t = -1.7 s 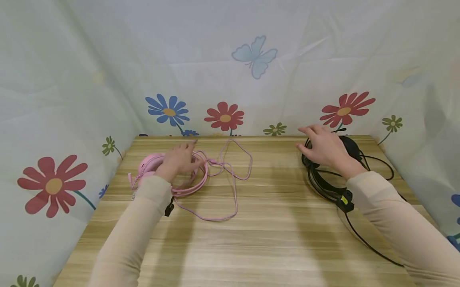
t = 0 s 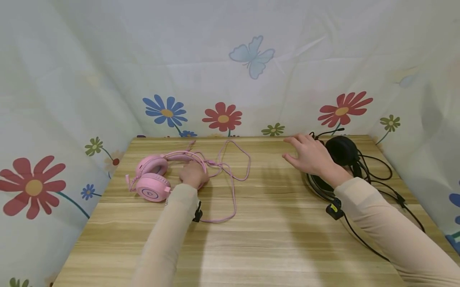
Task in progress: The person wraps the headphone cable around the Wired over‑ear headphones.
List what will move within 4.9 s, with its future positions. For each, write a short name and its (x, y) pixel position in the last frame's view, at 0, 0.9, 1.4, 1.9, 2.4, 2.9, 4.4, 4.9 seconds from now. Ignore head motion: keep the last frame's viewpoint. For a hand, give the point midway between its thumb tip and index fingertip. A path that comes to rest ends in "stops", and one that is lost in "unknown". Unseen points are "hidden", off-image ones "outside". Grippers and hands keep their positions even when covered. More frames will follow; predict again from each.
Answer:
pink wired over-ear headphones: (164, 175) (163, 174) (153, 170) (148, 165) (166, 163) (169, 160) (197, 138) (199, 130)
left hand: (204, 171) (206, 172) (199, 166) (191, 154) (186, 145) (182, 137) (184, 124) (179, 123)
right hand: (286, 148) (286, 150) (284, 152) (278, 152) (272, 153) (269, 156) (257, 163) (238, 173)

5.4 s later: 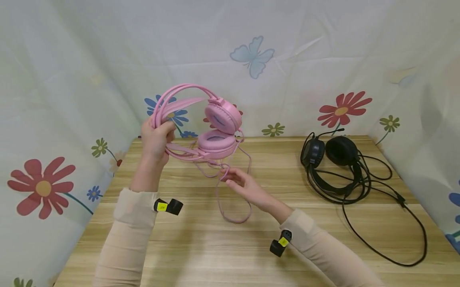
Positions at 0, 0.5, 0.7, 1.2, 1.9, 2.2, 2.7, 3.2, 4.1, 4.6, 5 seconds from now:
pink wired over-ear headphones: (203, 125) (201, 128) (199, 129) (199, 135) (205, 142) (209, 144) (213, 150) (223, 156) (233, 168) (238, 179) (237, 183)
left hand: (176, 126) (169, 134) (166, 137) (163, 147) (175, 151) (176, 153) (181, 155) (196, 156) (200, 165) (206, 169) (206, 172)
right hand: (228, 177) (247, 171) (255, 168) (261, 170) (258, 174) (260, 167) (260, 161) (256, 163) (257, 157) stops

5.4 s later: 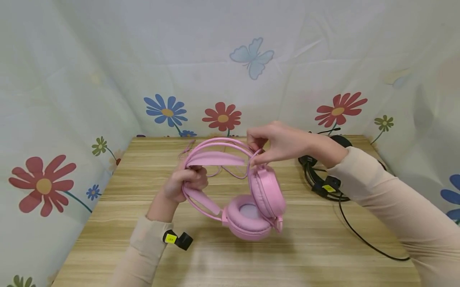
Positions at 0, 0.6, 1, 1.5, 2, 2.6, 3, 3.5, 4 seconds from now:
pink wired over-ear headphones: (239, 188) (243, 189) (244, 176) (247, 155) (239, 136) (219, 111) (213, 112) (212, 117) hidden
left hand: (201, 176) (196, 177) (196, 171) (199, 159) (194, 144) (182, 131) (179, 130) (183, 132) unknown
right hand: (257, 157) (252, 146) (252, 145) (246, 157) (237, 172) (237, 194) (240, 199) (245, 186) unknown

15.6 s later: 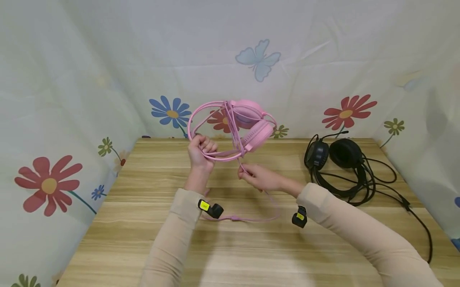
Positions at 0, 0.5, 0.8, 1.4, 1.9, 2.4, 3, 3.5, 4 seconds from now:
pink wired over-ear headphones: (234, 129) (233, 128) (231, 132) (232, 137) (226, 132) (228, 137) (237, 151) (242, 160) (243, 167)
left hand: (207, 142) (208, 140) (209, 141) (214, 144) (208, 141) (208, 143) (215, 152) (217, 156) (216, 161)
right hand: (243, 176) (248, 172) (254, 163) (261, 154) (267, 153) (263, 145) (261, 143) (262, 139) (267, 136)

